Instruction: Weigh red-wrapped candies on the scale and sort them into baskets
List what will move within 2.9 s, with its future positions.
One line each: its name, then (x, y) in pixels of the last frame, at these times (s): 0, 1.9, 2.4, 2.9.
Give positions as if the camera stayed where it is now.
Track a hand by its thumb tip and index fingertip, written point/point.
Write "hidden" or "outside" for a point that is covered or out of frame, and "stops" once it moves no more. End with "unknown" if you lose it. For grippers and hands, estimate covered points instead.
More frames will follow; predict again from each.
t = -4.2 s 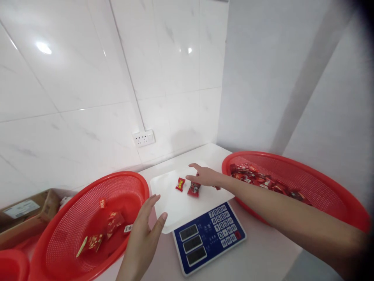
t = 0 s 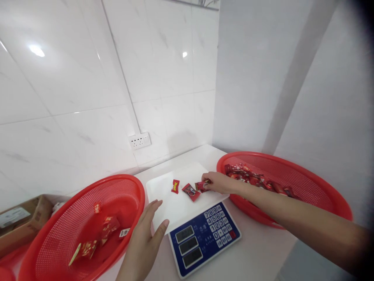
right hand: (205, 187)/(203, 185) (266, 179)/(256, 168) unknown

